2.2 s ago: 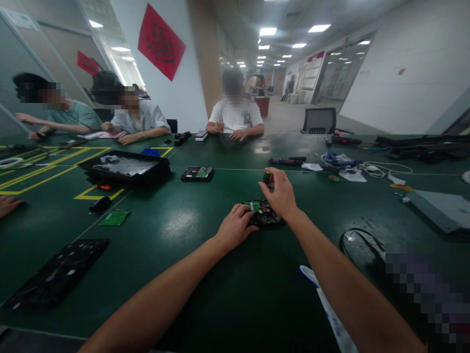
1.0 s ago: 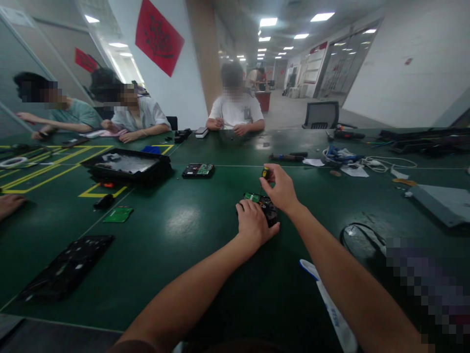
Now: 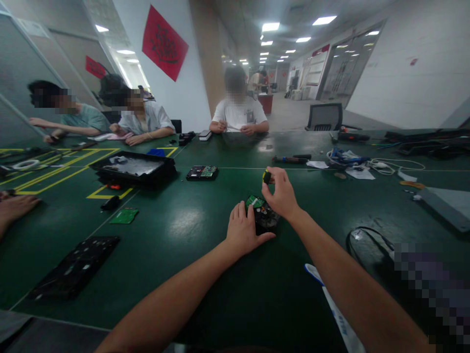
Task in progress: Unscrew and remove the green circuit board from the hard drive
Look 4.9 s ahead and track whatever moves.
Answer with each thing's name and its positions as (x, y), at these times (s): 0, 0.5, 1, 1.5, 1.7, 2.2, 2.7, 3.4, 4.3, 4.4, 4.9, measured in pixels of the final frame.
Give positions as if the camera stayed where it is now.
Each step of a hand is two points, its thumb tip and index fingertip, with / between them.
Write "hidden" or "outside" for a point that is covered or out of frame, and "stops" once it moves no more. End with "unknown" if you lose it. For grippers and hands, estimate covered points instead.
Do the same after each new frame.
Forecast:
left hand: (273, 234)/(253, 205) (272, 233)/(254, 205) (268, 230)/(252, 206) stops

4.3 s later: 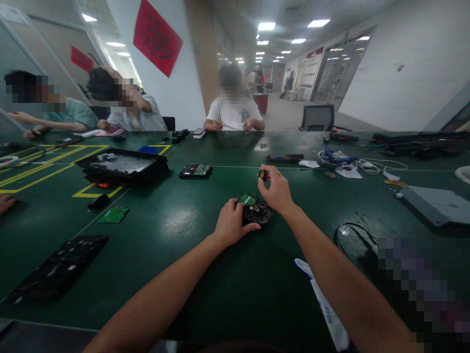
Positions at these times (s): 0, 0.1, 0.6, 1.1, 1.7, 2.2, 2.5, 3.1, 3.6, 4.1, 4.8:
left hand: (259, 225)/(246, 203) (260, 225)/(247, 203) (259, 225)/(247, 203) (260, 225)/(246, 204) (259, 225)/(247, 203) (260, 225)/(247, 203) (258, 224)/(247, 203) (236, 205)/(239, 203) stops
right hand: (260, 179)/(260, 166) (259, 179)/(261, 166) (258, 180)/(257, 168) (260, 179)/(260, 167) (258, 179)/(259, 169) (258, 180)/(260, 167) (258, 179)/(259, 167) (259, 176)/(258, 168) (258, 174)/(255, 172) stops

